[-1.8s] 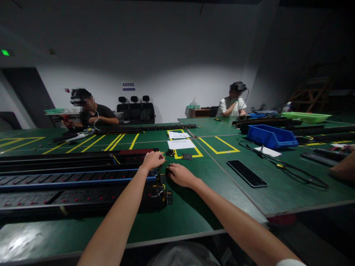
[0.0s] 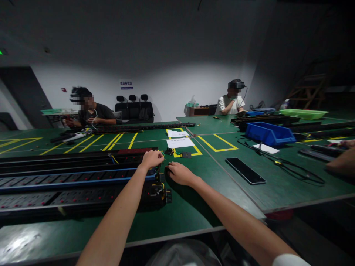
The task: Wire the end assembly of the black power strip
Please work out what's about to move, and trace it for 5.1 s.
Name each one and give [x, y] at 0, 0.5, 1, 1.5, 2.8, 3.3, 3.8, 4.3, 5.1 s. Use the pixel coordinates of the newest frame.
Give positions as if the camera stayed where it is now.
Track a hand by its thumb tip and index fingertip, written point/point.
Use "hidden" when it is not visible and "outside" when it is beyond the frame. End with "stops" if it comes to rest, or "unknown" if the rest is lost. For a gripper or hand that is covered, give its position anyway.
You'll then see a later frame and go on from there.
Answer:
small dark metal plate: [186, 155] [186, 155] [186, 155] [186, 155] [186, 155] [181, 157] [180, 158] [172, 161] [168, 161]
right hand: [169, 172]/[166, 170] [169, 172]/[167, 171] [169, 172]/[166, 170] [169, 172]/[166, 170] [171, 167]/[168, 164] [176, 164]/[176, 156] [180, 161]/[178, 156] [177, 164]/[174, 163] [174, 166]/[172, 167]

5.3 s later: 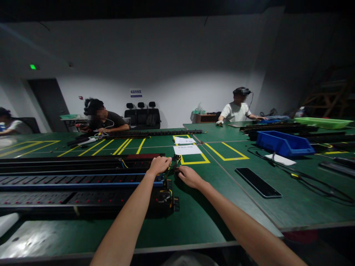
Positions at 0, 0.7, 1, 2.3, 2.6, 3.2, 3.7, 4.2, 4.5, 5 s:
small dark metal plate: [176, 168] [177, 169] [187, 162] [187, 166] stops
left hand: [171, 158]/[169, 165] [170, 162]/[169, 165] [171, 163]/[169, 166] [170, 163]/[170, 165] [170, 163]/[170, 166] [169, 162]/[169, 165] [169, 160]/[167, 164] [164, 156]/[165, 155] [161, 157]/[162, 157] [161, 157]/[162, 158]
right hand: [180, 173]/[178, 175] [176, 171]/[178, 173] [185, 169]/[188, 169] [175, 176]/[172, 171] [175, 180]/[174, 177] [174, 180]/[174, 176] [174, 179]/[173, 175] [174, 180]/[173, 176] [174, 180]/[174, 176] [172, 167]/[173, 162]

